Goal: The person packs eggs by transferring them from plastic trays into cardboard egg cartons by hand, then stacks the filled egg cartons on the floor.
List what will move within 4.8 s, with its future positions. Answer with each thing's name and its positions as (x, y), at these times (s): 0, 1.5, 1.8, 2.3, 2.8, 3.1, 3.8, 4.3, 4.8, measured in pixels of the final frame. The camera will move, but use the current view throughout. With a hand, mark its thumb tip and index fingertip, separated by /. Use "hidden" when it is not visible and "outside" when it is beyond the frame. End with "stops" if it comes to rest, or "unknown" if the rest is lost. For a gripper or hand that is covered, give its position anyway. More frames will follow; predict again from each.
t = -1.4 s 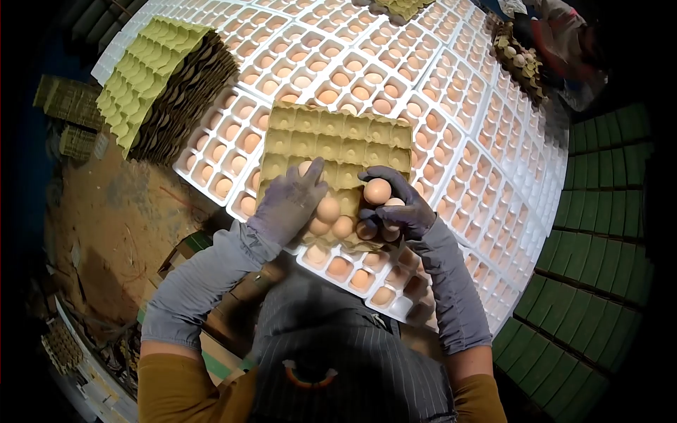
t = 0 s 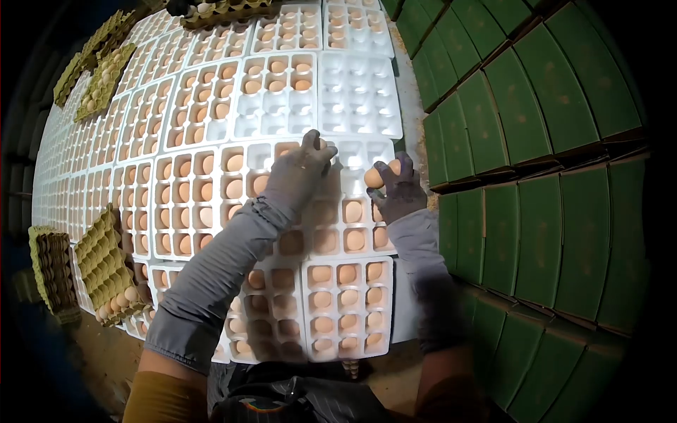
handful of three eggs: hidden (106, 311) (106, 311) (100, 311) (105, 302) (107, 309) (237, 120) hidden hidden
handful of three eggs: hidden (120, 299) (120, 299) (101, 297) (109, 307) (123, 318) (296, 124) hidden hidden
left hand: (322, 171)/(328, 151) (101, 320)/(92, 305) (102, 324)/(94, 311) (95, 319)/(89, 302) (104, 316)/(96, 300) (77, 302)/(107, 301) (236, 134)/(234, 115) (214, 91)/(213, 78) (130, 194)/(123, 172)
right hand: (373, 192)/(376, 164) (133, 308)/(122, 295) (117, 301)/(109, 287) (98, 305)/(101, 292) (104, 313)/(108, 296) (119, 331)/(120, 299) (284, 139)/(298, 119) (281, 95)/(287, 81) (301, 115)/(289, 92)

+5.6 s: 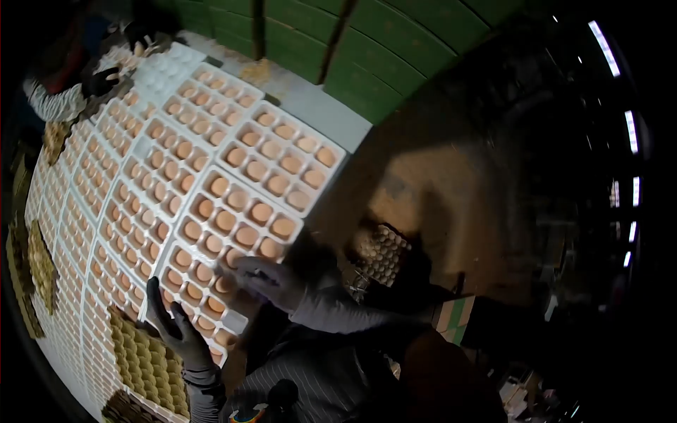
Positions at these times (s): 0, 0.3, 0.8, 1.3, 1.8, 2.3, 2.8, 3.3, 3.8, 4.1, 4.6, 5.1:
cardboard tray full of eggs: (379, 254) (379, 254) (383, 258) (401, 255) (363, 216) (220, 229) (229, 235) stops
handful of eggs: hidden hidden hidden hidden hidden (144, 231) (135, 243) (153, 250) (129, 133) (176, 64) hidden hidden
handful of eggs: hidden hidden hidden hidden hidden (192, 165) (177, 184) (164, 199) (200, 73) (205, 59) (193, 154) (191, 159)
left hand: (173, 305)/(150, 284) (374, 259)/(374, 253) (373, 254)/(366, 245) (388, 249)/(383, 243) (341, 260)/(305, 250) (170, 288)/(163, 285) (141, 243)/(135, 229) (160, 253)/(146, 242) (143, 124)/(132, 121) (180, 56)/(175, 53) (137, 278)/(132, 277) (185, 276)/(176, 275)
right hand: (247, 283)/(235, 265) (403, 266)/(400, 259) (402, 263)/(398, 263) (418, 268)/(423, 263) (429, 202)/(414, 197) (259, 186)/(257, 172) (163, 201)/(147, 198) (154, 201)/(142, 200) (188, 76)/(190, 67) (200, 62)/(197, 50) (181, 160)/(172, 147) (230, 186)/(226, 171)

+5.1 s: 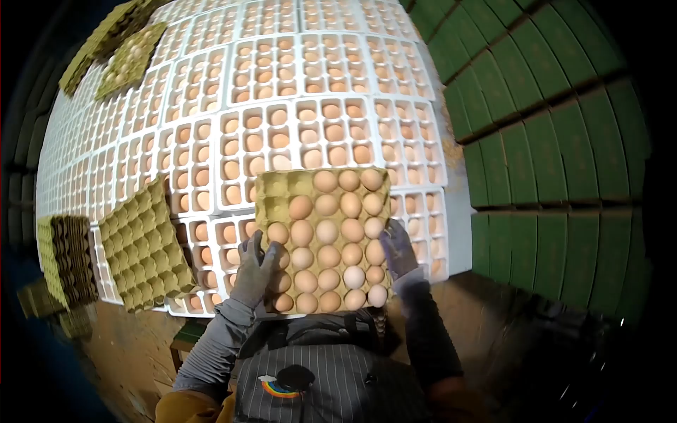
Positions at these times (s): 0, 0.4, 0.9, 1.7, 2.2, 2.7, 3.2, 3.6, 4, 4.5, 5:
green cardboard egg tray: (144, 245) (144, 245) (144, 245) (144, 245) (144, 245) (149, 246) (141, 259) (146, 251) stops
cardboard tray full of eggs: (326, 241) (331, 252) (376, 353) (368, 331) stops
left hand: (275, 250)/(260, 234) (274, 263)/(264, 236) (381, 341)/(382, 333) (339, 323)/(346, 318) (334, 351)/(328, 337) (187, 351)/(181, 336) (156, 323)/(145, 310) (233, 293)/(230, 272) (219, 284)/(217, 256) (206, 270)/(200, 242) (191, 261)/(184, 235)
right hand: (380, 235)/(385, 218) (393, 288)/(418, 266) (388, 378)/(385, 373) (360, 359)/(358, 355) (380, 347)/(380, 340) (177, 266)/(188, 246) (239, 307)/(237, 299) (292, 361)/(298, 352) (352, 345)/(355, 342) (368, 320)/(375, 323) (374, 324)/(374, 325)

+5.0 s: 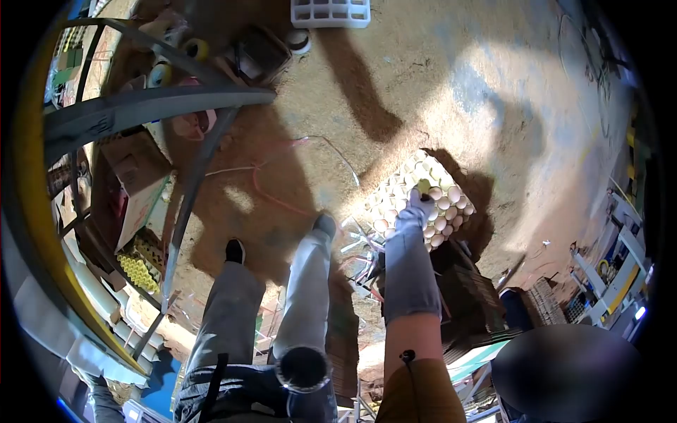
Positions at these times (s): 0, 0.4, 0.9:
single pale egg: hidden (294, 355) (68, 381)
left hand: (69, 338)/(55, 323) (84, 344)/(72, 330) (78, 357)/(59, 342)
right hand: (415, 192)/(419, 190) (323, 369)/(292, 321) (78, 387)/(59, 376)

